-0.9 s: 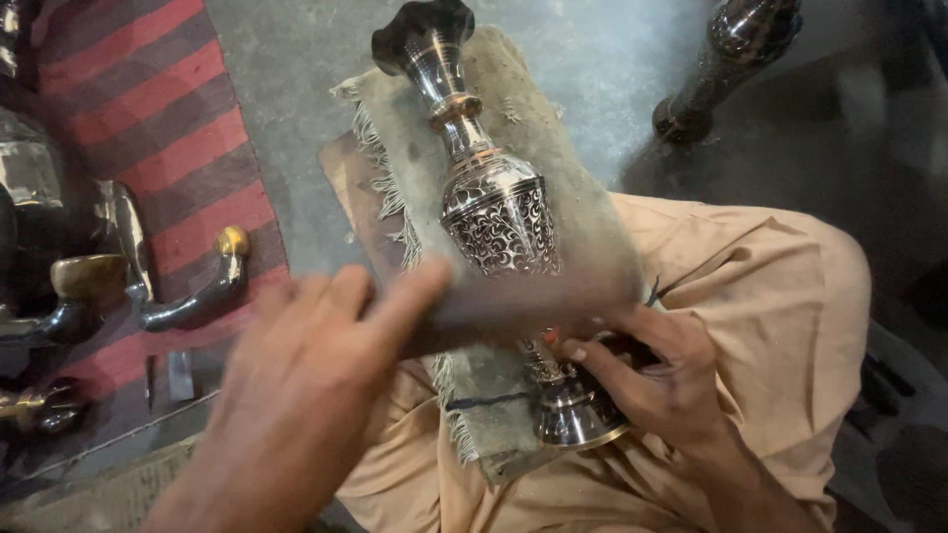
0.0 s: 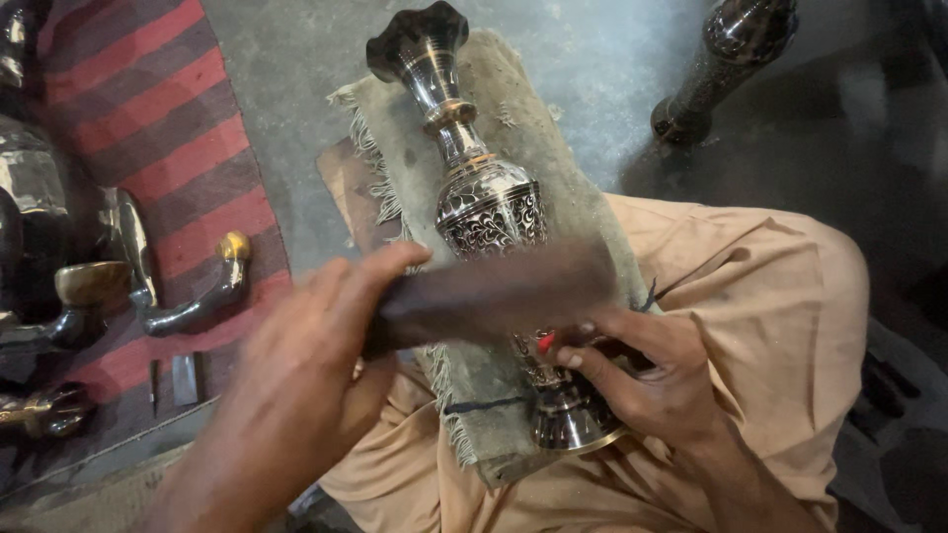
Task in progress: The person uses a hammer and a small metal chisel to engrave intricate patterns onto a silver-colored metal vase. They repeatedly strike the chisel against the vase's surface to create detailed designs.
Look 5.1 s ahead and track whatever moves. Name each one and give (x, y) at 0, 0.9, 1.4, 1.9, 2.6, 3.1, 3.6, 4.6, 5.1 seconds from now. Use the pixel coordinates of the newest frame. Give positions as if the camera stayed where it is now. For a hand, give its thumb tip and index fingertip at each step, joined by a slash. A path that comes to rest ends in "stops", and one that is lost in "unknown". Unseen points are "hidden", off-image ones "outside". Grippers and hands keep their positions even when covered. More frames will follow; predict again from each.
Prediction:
dark wooden mallet stick: (452, 303) (404, 300) (445, 272) (398, 355) (388, 390) (388, 390) (416, 385) (376, 404) (373, 401)
small metal chisel: (570, 338) (563, 339) (568, 328) (655, 300) (644, 328) (658, 319) (580, 345) hidden hidden
left hand: (377, 341)/(416, 257) (373, 318)/(415, 239) (391, 325)/(419, 225) (399, 403)/(388, 337) (664, 443)/(659, 416) (503, 401)/(486, 390) (439, 428)/(413, 377) (372, 417)/(375, 348) (376, 410)/(375, 344)
right hand: (567, 356)/(560, 324) (568, 349)/(559, 313) (575, 346)/(565, 324) (679, 280)/(672, 255) (661, 341)/(637, 312) (663, 310)/(664, 282) (574, 359)/(568, 323) (582, 353)/(581, 321) (583, 354)/(580, 326)

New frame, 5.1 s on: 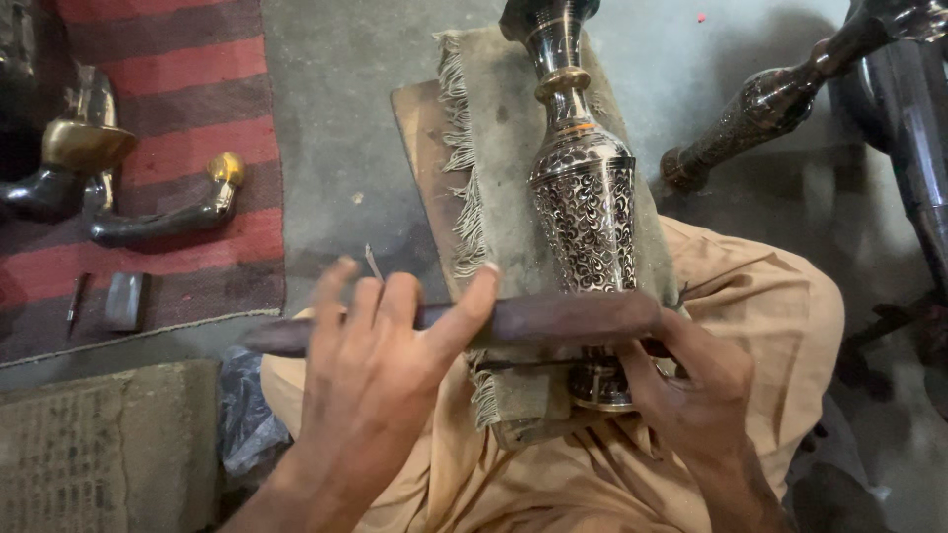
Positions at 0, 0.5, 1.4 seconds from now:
dark wooden mallet stick: (459, 324) (503, 309) (499, 321)
left hand: (441, 341)/(484, 265) (429, 312)/(485, 247) (460, 362)/(479, 268)
right hand: (623, 333)/(629, 306) (624, 330)/(626, 303) (684, 294)/(684, 278)

